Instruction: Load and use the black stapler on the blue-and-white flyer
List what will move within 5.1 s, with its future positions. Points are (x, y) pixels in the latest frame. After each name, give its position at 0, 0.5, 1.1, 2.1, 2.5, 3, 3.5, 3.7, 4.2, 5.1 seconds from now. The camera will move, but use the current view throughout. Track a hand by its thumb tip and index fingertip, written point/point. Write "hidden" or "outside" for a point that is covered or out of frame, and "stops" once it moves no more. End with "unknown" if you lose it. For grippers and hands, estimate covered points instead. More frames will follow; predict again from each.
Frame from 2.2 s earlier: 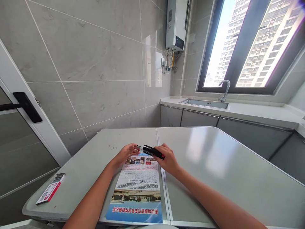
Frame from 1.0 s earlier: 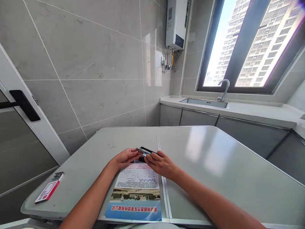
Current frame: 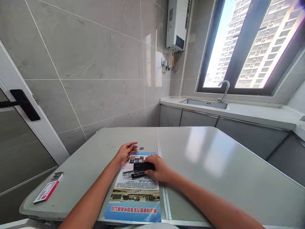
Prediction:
black stapler: (142, 169) (141, 171) (143, 170) (143, 170) (143, 170) (153, 153) (153, 152) (153, 154) (152, 155) (152, 163)
small strip of staples: (135, 147) (141, 153) (152, 144) (175, 142) stops
small strip of staples: (142, 148) (142, 148) (142, 148) (137, 150) (138, 147) (132, 146) (143, 151) hidden hidden hidden
left hand: (135, 145)/(136, 143) (140, 152)/(141, 150) (138, 148)/(139, 147) (139, 152)/(140, 152) (138, 149)/(140, 147) (135, 143)/(138, 143) (142, 152)/(144, 150) (143, 155)/(146, 153) (143, 156)/(145, 156) (147, 166)/(142, 158)
right hand: (146, 174)/(143, 165) (145, 165)/(140, 157) (155, 150)/(152, 147) (152, 154)/(149, 154) (145, 175)/(139, 164) (154, 156)/(152, 149) (156, 154)/(153, 148) (155, 156)/(151, 149) (154, 157)/(150, 150) (152, 165)/(148, 156)

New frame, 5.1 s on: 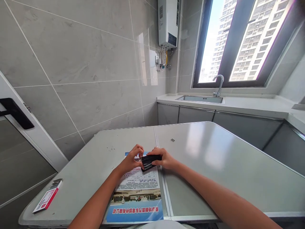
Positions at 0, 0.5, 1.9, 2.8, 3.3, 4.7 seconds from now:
black stapler: (151, 162) (159, 145) (184, 187) (175, 153) (172, 152) (172, 152)
blue-and-white flyer: (138, 185) (138, 185) (153, 185) (157, 186) stops
left hand: (147, 165)/(142, 158) (144, 154)/(144, 151) (150, 155)/(152, 156) (156, 160)/(157, 155) (162, 171)/(167, 163) (163, 172)/(169, 161)
right hand: (151, 164)/(147, 156) (158, 144)/(157, 142) (190, 183)/(176, 185) (176, 156)/(170, 151) (173, 154)/(164, 147) (171, 153)/(164, 149)

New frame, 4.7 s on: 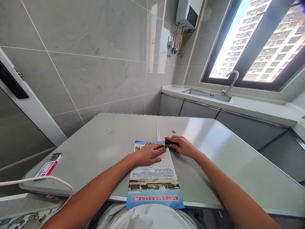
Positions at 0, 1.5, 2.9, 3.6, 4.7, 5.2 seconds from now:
black stapler: (172, 143) (173, 144) (169, 144) (177, 133) (184, 158) (185, 159)
blue-and-white flyer: (153, 173) (153, 173) (153, 173) (154, 170) (188, 170) (188, 169)
left hand: (161, 160)/(168, 151) (162, 161)/(169, 152) (161, 160)/(167, 152) (158, 148)/(163, 142) (139, 131)/(140, 137) (140, 132)/(142, 138)
right hand: (171, 144)/(164, 139) (172, 145)/(165, 140) (171, 147)/(166, 143) (180, 138)/(181, 137) (194, 166)/(182, 156) (192, 158)/(186, 152)

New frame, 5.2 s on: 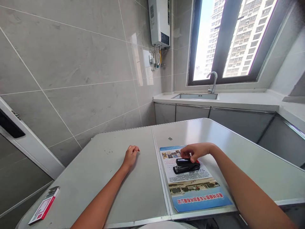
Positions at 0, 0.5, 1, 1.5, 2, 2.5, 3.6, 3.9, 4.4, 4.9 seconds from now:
left hand: (137, 147)/(140, 152) (136, 146)/(138, 152) (137, 147)/(139, 152) (137, 147)/(139, 152) (137, 147)/(139, 152) (137, 147)/(140, 153) (137, 147)/(140, 153) (142, 150)/(143, 154) (158, 162)/(161, 155) (164, 154)/(165, 151)
right hand: (190, 163)/(184, 159) (187, 140)/(189, 143) (187, 140)/(189, 143) (186, 140)/(189, 143) (187, 140)/(189, 143) (187, 140)/(189, 143) (185, 148)/(185, 149) (196, 174)/(180, 163) (194, 173)/(183, 167) (194, 173)/(183, 167)

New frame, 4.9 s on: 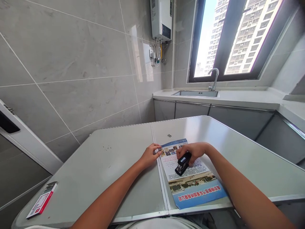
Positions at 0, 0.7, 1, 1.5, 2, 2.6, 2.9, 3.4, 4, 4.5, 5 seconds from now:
black stapler: (183, 163) (166, 164) (144, 171) (138, 172) (135, 170) (130, 166) stops
blue-and-white flyer: (187, 172) (169, 173) (143, 181) (136, 183) (131, 182) (124, 179) stops
small strip of staples: (169, 135) (169, 135) (169, 135) (169, 135) (169, 135) (168, 135) (157, 134) (128, 141) stops
left hand: (162, 151)/(164, 148) (144, 151)/(145, 148) (133, 147)/(133, 147) (131, 150)/(130, 145) (127, 151)/(128, 150) (126, 149)/(128, 149) (124, 148)/(126, 148) (123, 147)/(124, 147) stops
right hand: (192, 169)/(181, 164) (169, 167)/(161, 161) (147, 176)/(140, 167) (142, 177)/(135, 168) (137, 175)/(132, 163) (171, 136)/(168, 136) (159, 135)/(156, 134) (127, 141)/(129, 140) (175, 133)/(176, 136) (190, 135)/(190, 137) (190, 135)/(191, 138)

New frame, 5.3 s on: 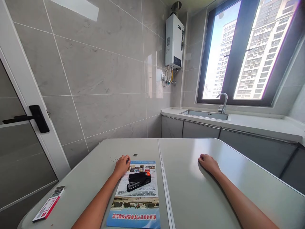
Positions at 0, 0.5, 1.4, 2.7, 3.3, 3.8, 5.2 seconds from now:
black stapler: (139, 181) (139, 181) (139, 181) (138, 198) (133, 190) (133, 182) (141, 186)
left hand: (128, 161)/(130, 161) (128, 162)/(131, 161) (134, 159)/(135, 162) (133, 158)/(133, 161) (134, 160)/(135, 161) (133, 160)/(135, 161) (137, 162)/(139, 163)
right hand: (200, 158)/(201, 162) (200, 158)/(201, 162) (157, 189)/(156, 187) (157, 193)/(151, 187) (137, 196)/(137, 187) (147, 192)/(148, 185) (168, 213)/(160, 217)

